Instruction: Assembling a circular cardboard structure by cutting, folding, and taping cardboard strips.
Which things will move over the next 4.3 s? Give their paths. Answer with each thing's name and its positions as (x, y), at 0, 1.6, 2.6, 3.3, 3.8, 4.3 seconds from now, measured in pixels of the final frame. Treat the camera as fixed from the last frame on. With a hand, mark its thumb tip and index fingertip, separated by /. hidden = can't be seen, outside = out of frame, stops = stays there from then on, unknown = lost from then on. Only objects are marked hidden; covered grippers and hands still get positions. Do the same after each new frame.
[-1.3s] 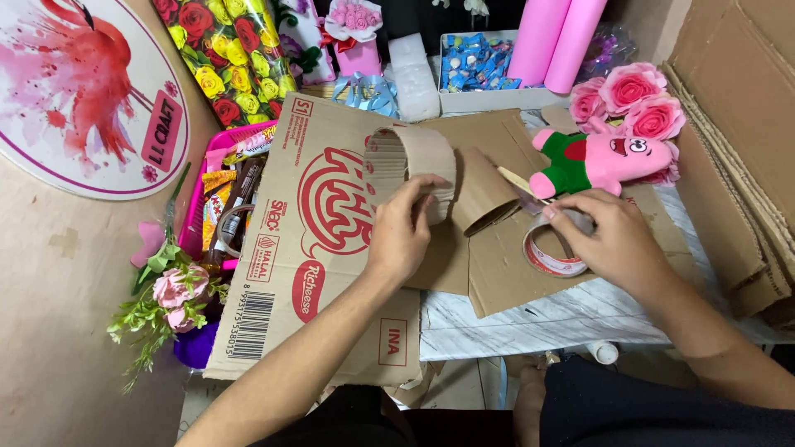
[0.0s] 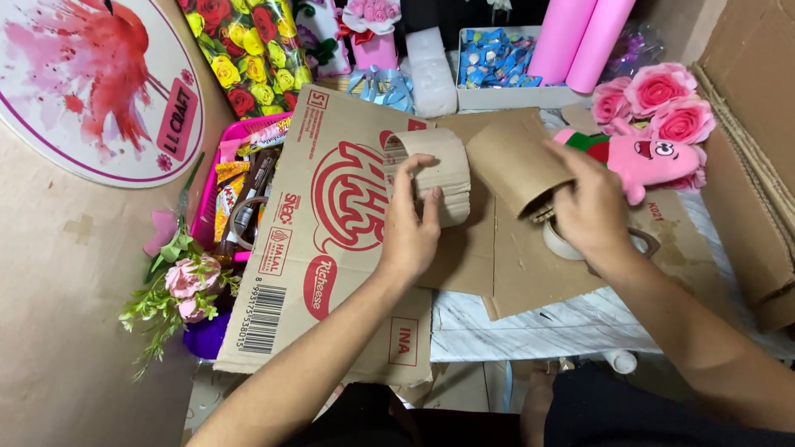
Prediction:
light curled cardboard strip: (431, 174) (432, 177) (451, 186) (466, 177) (469, 177) (461, 168)
dark brown curled cardboard strip: (522, 164) (541, 88) (467, 126) stops
thin white tape roll: hidden hidden hidden hidden (615, 242) (538, 186)
left hand: (434, 189)/(431, 160) (436, 200)/(432, 170) (461, 195)/(455, 182) (473, 205)/(475, 186) (470, 214)/(490, 204) (464, 202)/(484, 194)
right hand: (567, 189)/(543, 144) (591, 112)/(601, 93) unknown

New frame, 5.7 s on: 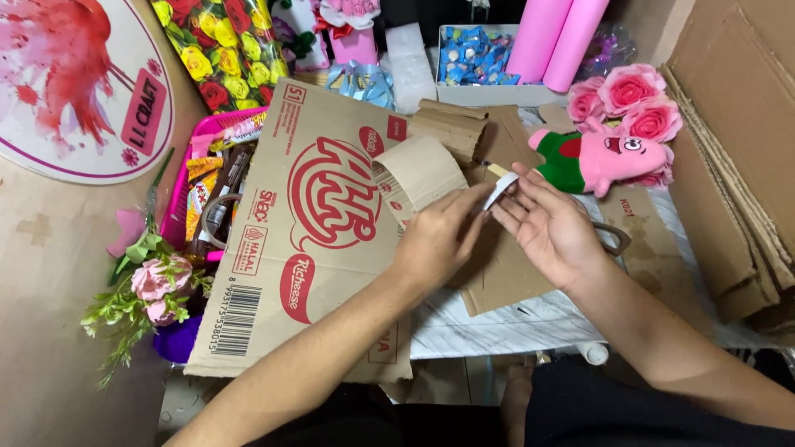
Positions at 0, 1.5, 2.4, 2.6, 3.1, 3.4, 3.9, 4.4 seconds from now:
thin white tape roll: (498, 194) (481, 230) (486, 211) (485, 209) (475, 210) (471, 210) (471, 210) (469, 226)
brown-handled scissors: (607, 238) (607, 238) (582, 237) (588, 237) (626, 229) (642, 188) (567, 229) (567, 233)
left hand: (482, 215)/(492, 192) (475, 247)/(485, 215) (489, 231)/(494, 195) (488, 228)/(494, 193) (480, 225)/(487, 192) (477, 228)/(482, 192) (478, 224)/(482, 188) (476, 224)/(480, 185)
right hand: (524, 183)/(515, 165) (483, 255)/(478, 200) (575, 263)/(595, 236) (592, 258)/(611, 244) (663, 249)/(675, 256) (683, 212)/(695, 215) (592, 268)/(625, 262) (593, 270)/(617, 264)

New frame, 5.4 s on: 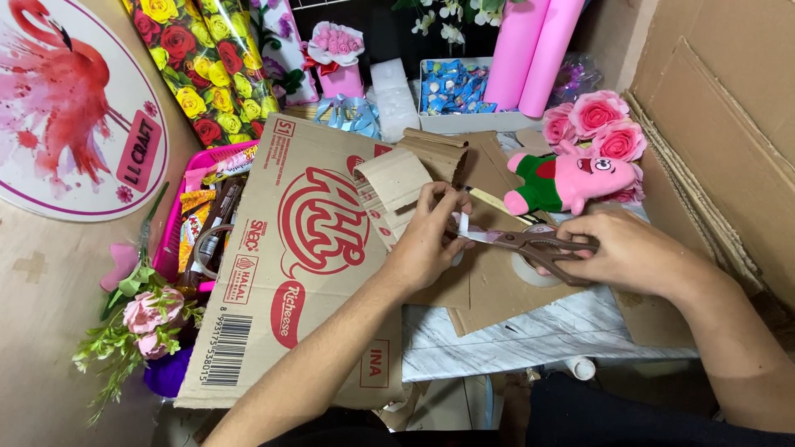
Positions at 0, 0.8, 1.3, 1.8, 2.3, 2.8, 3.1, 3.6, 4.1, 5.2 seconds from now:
thin white tape roll: (458, 238) (459, 245) (461, 242) (456, 246) (467, 253) stops
brown-handled scissors: (532, 245) (528, 239) (525, 235) (520, 232) (526, 237) (526, 239) (526, 239) stops
left hand: (464, 246)/(469, 211) (471, 247)/(470, 211) (464, 245)/(469, 202) (457, 244)/(476, 210) (468, 253)/(481, 212) (471, 254)/(482, 212) (472, 256)/(482, 213) (473, 254)/(481, 211) (473, 256)/(481, 212) (476, 256)/(488, 221)
right hand: (559, 275)/(569, 262) (563, 273)/(586, 260) (564, 268)/(573, 247) (557, 259)/(567, 241) (563, 262)/(564, 243) (557, 266)/(569, 254) (552, 269)/(572, 253) (547, 270)/(565, 250) (548, 275)/(574, 254) (552, 268)/(570, 249)

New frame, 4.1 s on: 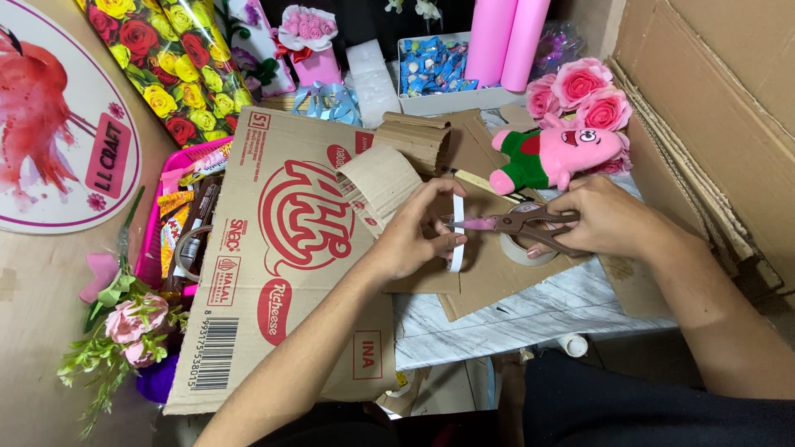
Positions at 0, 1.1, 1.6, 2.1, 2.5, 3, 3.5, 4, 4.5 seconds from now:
brown-handled scissors: (511, 223) (517, 221) (519, 223) (520, 221) (517, 224) (530, 221) (563, 206) (575, 219) (575, 219)
left hand: (460, 243)/(465, 198) (462, 243)/(472, 207) (461, 245)/(473, 202) (458, 245)/(471, 194) (458, 249)/(473, 199) (459, 252)/(476, 199) (457, 253)/(475, 194) (460, 255)/(462, 162) (459, 261)/(463, 167)
right hand: (538, 257)/(564, 234) (542, 249)/(559, 229) (534, 255)/(561, 236) (537, 260)/(557, 234) (538, 259)/(552, 231) (560, 258)/(585, 229) (603, 231)/(610, 207) (519, 215)/(510, 197) (474, 222)/(473, 194)

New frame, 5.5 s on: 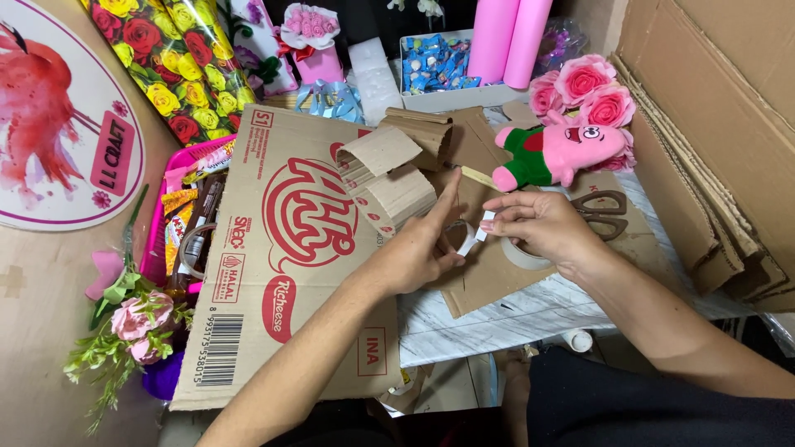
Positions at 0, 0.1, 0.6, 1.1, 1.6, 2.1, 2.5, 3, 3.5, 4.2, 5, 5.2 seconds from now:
light curled cardboard strip: (386, 173) (386, 173) (386, 173) (386, 173) (390, 174) (400, 179) (426, 177) (423, 175) (423, 178) stops
thin white tape roll: (457, 240) (456, 235) (452, 243) (461, 239) (469, 255) stops
small piece of white tape: (486, 225) (486, 221) (482, 224) (484, 217) (470, 216) (456, 222) (444, 220) (438, 217) stops
left hand: (455, 261)/(452, 169) (456, 258)/(461, 196) (465, 240)/(465, 252) (462, 259)/(465, 252) (402, 201)/(376, 203) (413, 219)/(393, 188) (442, 237)/(424, 182) (448, 240)/(421, 184) (449, 242)/(430, 197) (453, 241)/(442, 213) (440, 230)/(435, 203) (443, 231)/(438, 201)
right hand: (488, 230)/(489, 207) (489, 228)/(491, 208) (486, 227)/(486, 212) (494, 214)/(493, 203) (480, 213)/(478, 198) (471, 221)/(469, 206) (460, 218)/(459, 205) (455, 215)/(454, 203) stops

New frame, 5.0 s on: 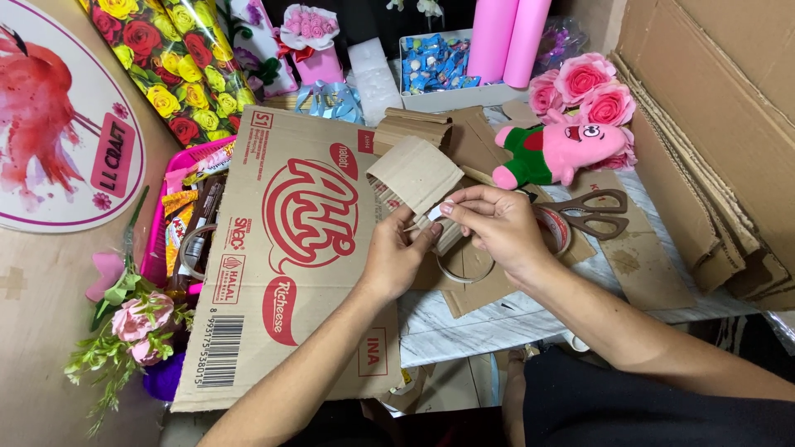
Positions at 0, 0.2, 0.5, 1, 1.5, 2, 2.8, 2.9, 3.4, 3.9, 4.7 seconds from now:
light curled cardboard strip: (416, 185) (416, 183) (414, 183) (415, 182) (414, 183) (413, 189) (423, 188) (421, 189) (396, 173) (394, 178) (399, 189)
wide tape roll with red-printed core: (553, 230) (553, 230) (553, 230) (553, 230) (553, 230) (553, 230) (553, 230) (553, 230) (536, 227) (566, 226) (566, 226)
left hand: (434, 230)/(430, 203) (437, 231)/(432, 201) (438, 229)/(435, 202) (430, 223)/(439, 207) (431, 224)/(441, 208) (419, 221)/(426, 204) (428, 222)/(432, 209) (422, 218)/(426, 204) (401, 214)/(402, 199) (408, 218)/(407, 212) (405, 207)/(414, 194)
right hand: (448, 210)/(449, 200) (445, 212)/(446, 202) (446, 211)/(447, 202) (444, 212)/(447, 203) (452, 210)/(451, 206) (452, 207)/(464, 180) (442, 210)/(446, 191) (464, 192)/(466, 169) (527, 265)/(526, 204) (491, 276)/(474, 238) (480, 265)/(475, 257)

